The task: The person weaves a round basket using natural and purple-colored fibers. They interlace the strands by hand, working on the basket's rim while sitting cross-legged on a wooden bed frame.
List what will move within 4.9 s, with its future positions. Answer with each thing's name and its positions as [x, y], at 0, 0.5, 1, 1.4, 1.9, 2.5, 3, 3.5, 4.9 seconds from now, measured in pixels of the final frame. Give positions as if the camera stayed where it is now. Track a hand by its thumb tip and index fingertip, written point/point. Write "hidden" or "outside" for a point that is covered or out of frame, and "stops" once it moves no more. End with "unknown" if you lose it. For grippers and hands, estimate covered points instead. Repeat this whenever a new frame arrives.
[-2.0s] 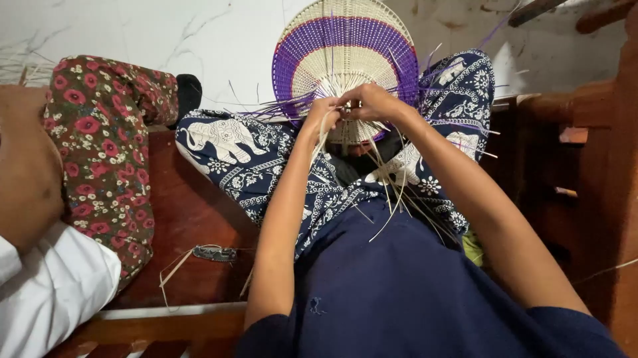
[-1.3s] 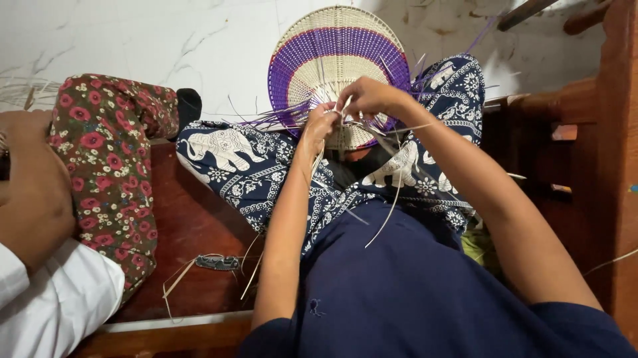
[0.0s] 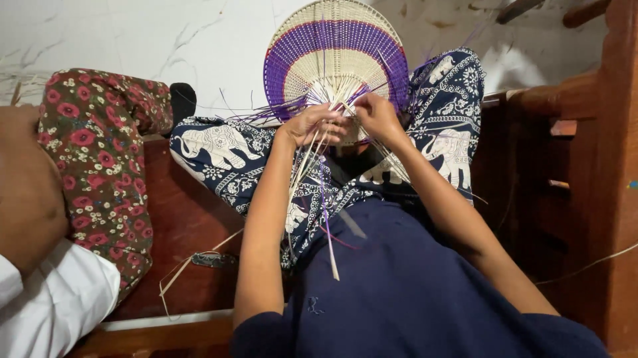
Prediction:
left hand: [341, 113]/[340, 103] [335, 143]/[339, 127] [338, 114]/[339, 115] [331, 103]/[332, 113] [325, 104]/[329, 111] [352, 104]/[351, 84] [334, 66]/[342, 22] [297, 89]/[296, 86] [351, 144]/[350, 146]
right hand: [355, 112]/[353, 106] [352, 89]/[355, 115] [339, 108]/[342, 119] [338, 109]/[339, 111] [335, 101]/[336, 111] [339, 103]/[343, 111] [336, 95]/[327, 106] [333, 91]/[342, 114] [328, 102]/[334, 110]

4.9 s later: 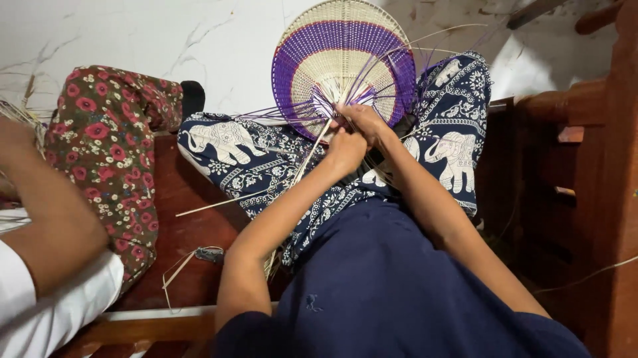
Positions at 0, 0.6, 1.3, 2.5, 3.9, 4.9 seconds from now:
left hand: [357, 148]/[356, 150] [360, 106]/[347, 82] [356, 102]/[348, 104] [334, 113]/[330, 108] [343, 113]/[343, 127] [341, 108]/[336, 120]
right hand: [335, 106]/[341, 114] [344, 120]/[348, 118] [344, 114]/[343, 123] [344, 107]/[342, 126] [351, 130]/[347, 128] [364, 90]/[367, 84]

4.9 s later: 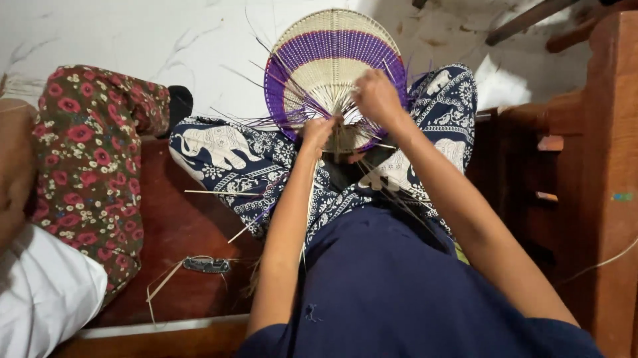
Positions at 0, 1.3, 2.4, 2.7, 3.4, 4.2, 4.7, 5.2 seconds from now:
round purple and natural woven basket: [335, 80] [328, 80] [328, 77] [327, 81] [325, 72] [333, 68] stops
left hand: [334, 114]/[329, 125] [339, 114]/[337, 129] [336, 122]/[331, 128] [334, 121]/[330, 132] [324, 107]/[325, 112] [335, 117]/[333, 126] [334, 118]/[331, 117] [356, 113]/[346, 114]
right hand: [357, 97]/[359, 91] [312, 167]/[313, 167] [332, 128]/[341, 131] [333, 131]/[336, 138] [319, 120]/[330, 128] [328, 122]/[341, 113] [333, 106]/[343, 114] [337, 112]/[344, 116]

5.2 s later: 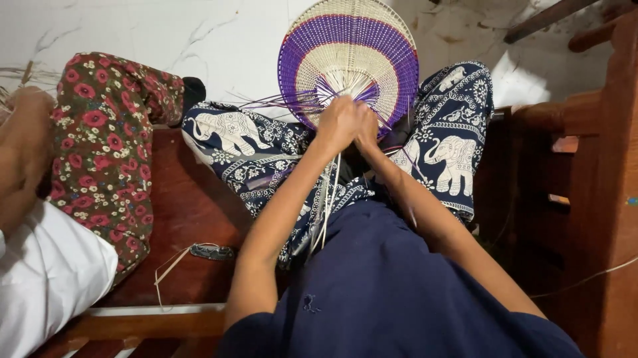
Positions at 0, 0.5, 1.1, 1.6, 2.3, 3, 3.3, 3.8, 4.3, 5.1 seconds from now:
left hand: [365, 110]/[355, 111] [321, 107]/[313, 103] [333, 90]/[329, 105] [353, 149]/[345, 148] [309, 118]/[286, 99] [342, 131]/[343, 122] [351, 130]/[332, 120] [338, 167]/[320, 144] [346, 124]/[335, 112] [348, 117]/[344, 124]
right hand: [346, 109]/[353, 113] [352, 100]/[348, 120] [351, 103]/[348, 113] [339, 125]/[343, 113] [343, 115]/[342, 116] [351, 113]/[349, 120] stops

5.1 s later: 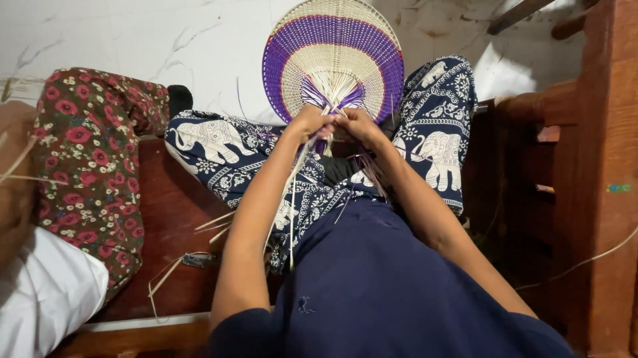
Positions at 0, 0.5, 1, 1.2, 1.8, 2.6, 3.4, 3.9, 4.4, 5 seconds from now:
left hand: [334, 116]/[330, 123] [329, 116]/[326, 119] [321, 120]/[324, 118] [320, 123]/[321, 118] [320, 119]/[320, 117] [322, 117]/[324, 126] [330, 114]/[331, 124] [333, 118]/[333, 130] [331, 117]/[331, 125] [328, 108]/[325, 122]
right hand: [337, 116]/[338, 123] [336, 109]/[340, 113] [335, 110]/[340, 115] [335, 112]/[340, 116] [335, 112]/[340, 117] [336, 111]/[342, 117] [336, 114]/[342, 120] [340, 131]/[344, 130] [340, 141]/[343, 123] [346, 124]/[345, 127]

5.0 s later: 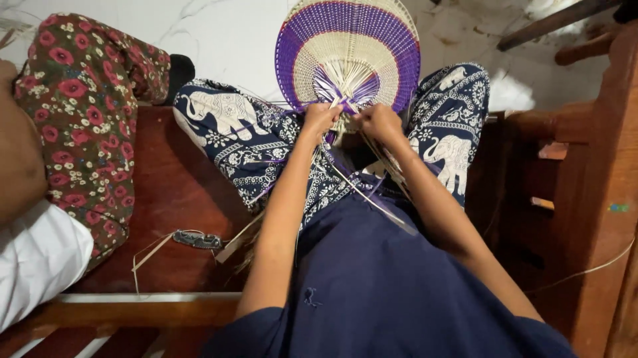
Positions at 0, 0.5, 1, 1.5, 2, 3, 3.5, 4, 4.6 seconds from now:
left hand: [342, 103]/[337, 117] [341, 104]/[335, 119] [344, 95]/[332, 116] [350, 103]/[336, 119] [341, 115]/[337, 122] [341, 99]/[338, 114] [345, 106]/[335, 113] [345, 106]/[338, 122] [335, 125]/[336, 127]
right hand: [357, 122]/[356, 125] [352, 52]/[325, 70] [341, 141]/[350, 144] [351, 120]/[353, 124] [346, 85]/[330, 97] [430, 182]/[436, 180] [351, 110]/[359, 110] [334, 140]/[334, 142] [333, 112]/[343, 105]

